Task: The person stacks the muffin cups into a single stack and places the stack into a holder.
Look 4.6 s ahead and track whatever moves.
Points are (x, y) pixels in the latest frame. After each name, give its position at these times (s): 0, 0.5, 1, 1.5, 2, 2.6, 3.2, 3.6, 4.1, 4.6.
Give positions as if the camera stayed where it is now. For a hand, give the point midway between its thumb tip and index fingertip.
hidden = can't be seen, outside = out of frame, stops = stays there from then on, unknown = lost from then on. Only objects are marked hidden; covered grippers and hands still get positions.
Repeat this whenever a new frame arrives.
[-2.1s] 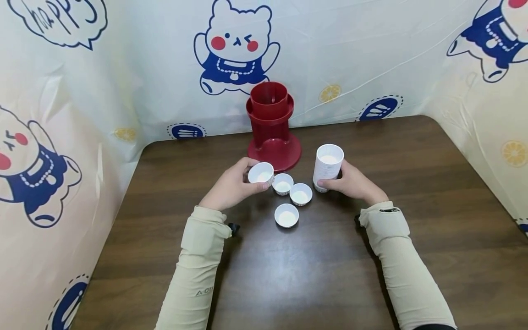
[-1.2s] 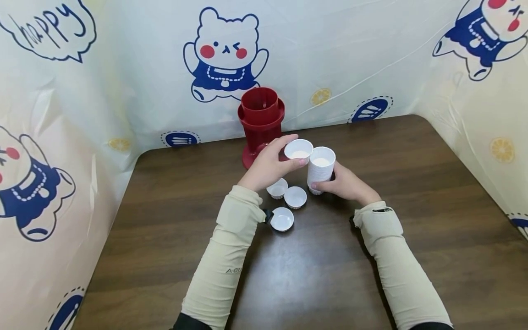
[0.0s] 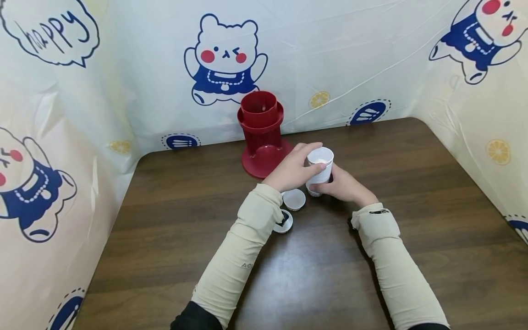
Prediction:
white muffin cup: (276, 191) (276, 191) (276, 191) (270, 189) (259, 175) (271, 158) (294, 153) (303, 152) (317, 153) (315, 159)
left hand: (316, 154) (295, 162) (269, 187) (268, 188) (257, 174) (269, 156) (293, 150) (301, 148) (315, 149) (311, 160)

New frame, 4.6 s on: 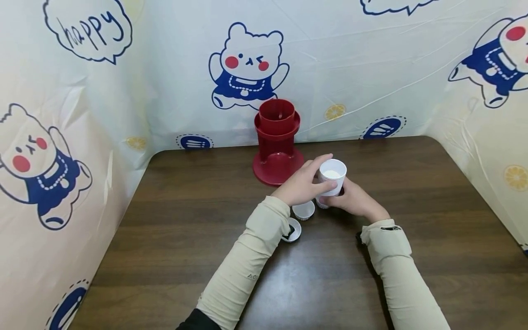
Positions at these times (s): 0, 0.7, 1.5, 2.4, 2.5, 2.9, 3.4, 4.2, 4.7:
white muffin cup: (293, 230) (293, 230) (289, 229) (295, 174) (305, 169) (321, 160) (333, 159) (334, 168) (333, 169)
left hand: (326, 170) (280, 212) (284, 230) (290, 173) (301, 168) (316, 159) (328, 157) (330, 167) (311, 189)

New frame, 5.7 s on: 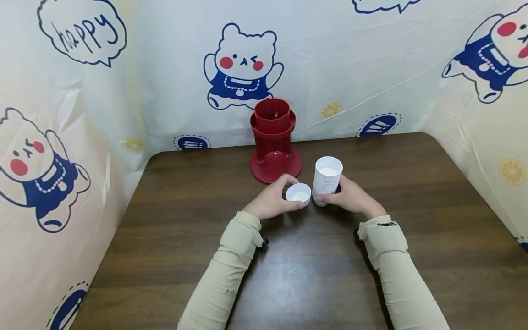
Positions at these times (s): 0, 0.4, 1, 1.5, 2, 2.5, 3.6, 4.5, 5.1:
stack of white muffin cups: (326, 181) (326, 180) (327, 183) (327, 183) (327, 183) (327, 182) (320, 177) (298, 97) (268, 76)
white muffin cup: (299, 195) (300, 166) (317, 159) (325, 158) (330, 161) (329, 166) (321, 163) (299, 77) (267, 49)
left hand: (293, 195) (297, 165) (312, 157) (321, 155) (326, 158) (324, 164) (312, 179) (289, 105) (263, 78)
right hand: (314, 187) (314, 187) (314, 186) (314, 186) (314, 185) (313, 186) (311, 183) (285, 107) (261, 82)

